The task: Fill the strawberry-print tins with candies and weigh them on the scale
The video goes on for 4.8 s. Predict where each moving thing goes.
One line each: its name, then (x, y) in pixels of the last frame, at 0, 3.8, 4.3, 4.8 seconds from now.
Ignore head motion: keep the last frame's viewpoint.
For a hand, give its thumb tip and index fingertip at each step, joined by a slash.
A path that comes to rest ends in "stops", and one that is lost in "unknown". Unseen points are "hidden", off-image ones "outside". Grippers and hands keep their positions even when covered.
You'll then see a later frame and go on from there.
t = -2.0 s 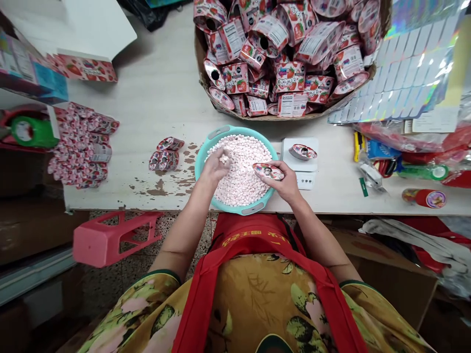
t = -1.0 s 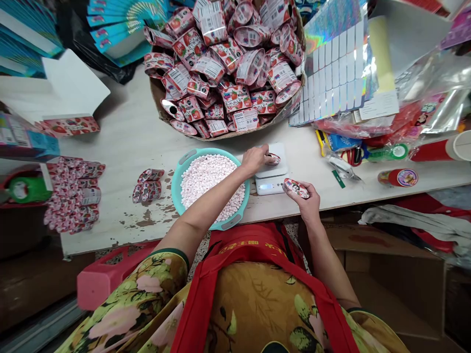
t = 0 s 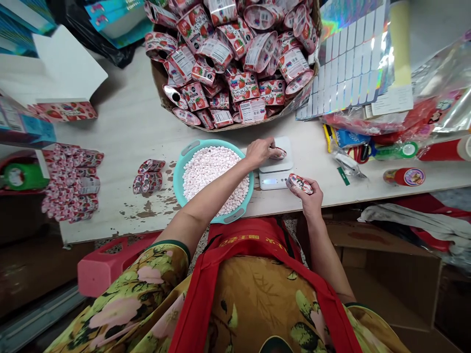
strawberry-print tin: (300, 184) hidden (271, 157) (274, 155)

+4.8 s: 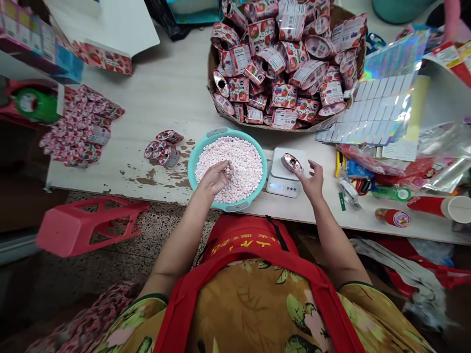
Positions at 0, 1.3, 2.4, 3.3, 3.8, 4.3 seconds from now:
strawberry-print tin: (291, 163) (197, 151) hidden hidden hidden hidden
strawberry-print tin: hidden hidden (234, 127) (255, 180) (224, 173) (223, 164)
left hand: (231, 162)/(229, 162) (189, 159)/(195, 157) (88, 205)/(99, 204) (229, 157)/(228, 158) (203, 145)/(206, 151) (212, 136)/(213, 143)
right hand: (296, 171)/(307, 161) (226, 141)/(229, 124) (241, 120)/(252, 114) (251, 177)/(261, 169) (217, 176)/(223, 166) (217, 170)/(223, 161)

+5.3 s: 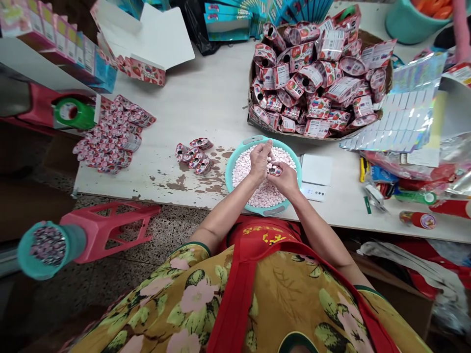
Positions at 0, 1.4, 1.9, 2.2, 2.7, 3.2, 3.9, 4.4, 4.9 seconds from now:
strawberry-print tin: (274, 170) (325, 166) (321, 167) stops
strawberry-print tin: hidden hidden (348, 91) (369, 123) (280, 172) (273, 169) (277, 166) (284, 166) (302, 172)
left hand: (272, 138)/(270, 154) (278, 163)/(271, 155) (267, 164)/(266, 165) (256, 151)/(258, 157) (266, 139)/(265, 151) (265, 136)/(265, 150) (270, 131)/(271, 148) (285, 129)/(283, 150) (268, 150)/(267, 154)
right hand: (268, 174)/(270, 165) (323, 161)/(331, 157) (352, 72)/(356, 77) (358, 125)/(364, 114) (271, 176)/(273, 166) (265, 172)/(269, 164) (270, 171)/(272, 162) (274, 167)/(278, 160) (293, 175)/(298, 166)

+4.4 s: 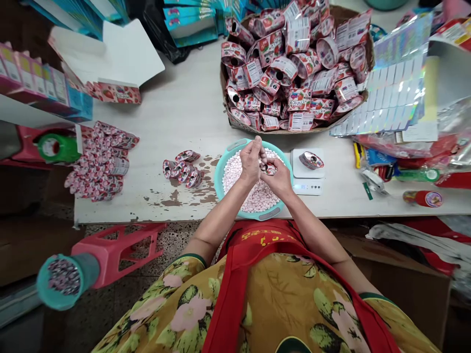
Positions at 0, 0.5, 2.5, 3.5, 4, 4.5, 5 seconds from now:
strawberry-print tin: (311, 161) (311, 161) (257, 136) (196, 154) stops
strawberry-print tin: (268, 169) (285, 173) (320, 163) stops
strawberry-print tin: hidden hidden hidden (329, 104) (276, 179) (260, 178) (263, 173)
left hand: (259, 132)/(262, 153) (252, 153)/(251, 157) (260, 142)/(256, 143) (268, 174)/(260, 168) (255, 160)/(253, 163) (248, 149)/(246, 158) (252, 144)/(251, 155)
right hand: (258, 172)/(262, 163) (278, 177)/(283, 166) (315, 166)/(324, 160) (326, 106)/(334, 91) (268, 185)/(272, 173) (254, 182)/(256, 172) (255, 178)/(258, 169)

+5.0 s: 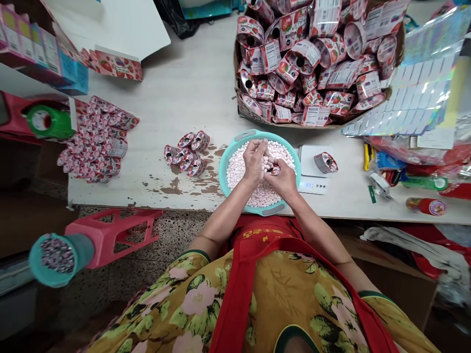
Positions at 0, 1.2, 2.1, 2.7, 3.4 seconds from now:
strawberry-print tin: (273, 169) (272, 166) (364, 201) (362, 202) (359, 203)
left hand: (267, 136)/(263, 147) (280, 131)/(276, 144) (333, 164)/(329, 164) (331, 164)/(338, 165) (308, 169)/(304, 163)
right hand: (263, 173)/(268, 164) (267, 167)/(272, 161) (362, 197)/(371, 197) (363, 199)/(370, 199) (359, 199)/(367, 200)

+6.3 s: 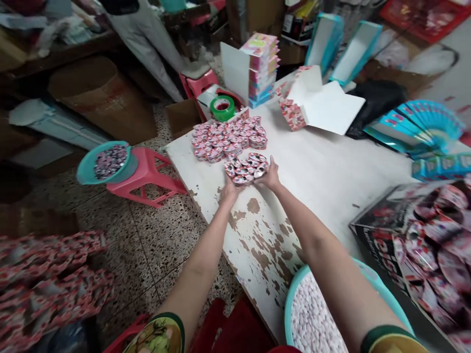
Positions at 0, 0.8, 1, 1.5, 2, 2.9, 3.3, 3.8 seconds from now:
left hand: (245, 187)/(225, 174) (348, 317)/(341, 288) (358, 332)/(342, 304) (366, 317)/(357, 318) outside outside outside outside
right hand: (251, 183)/(269, 155) outside outside outside outside outside outside outside

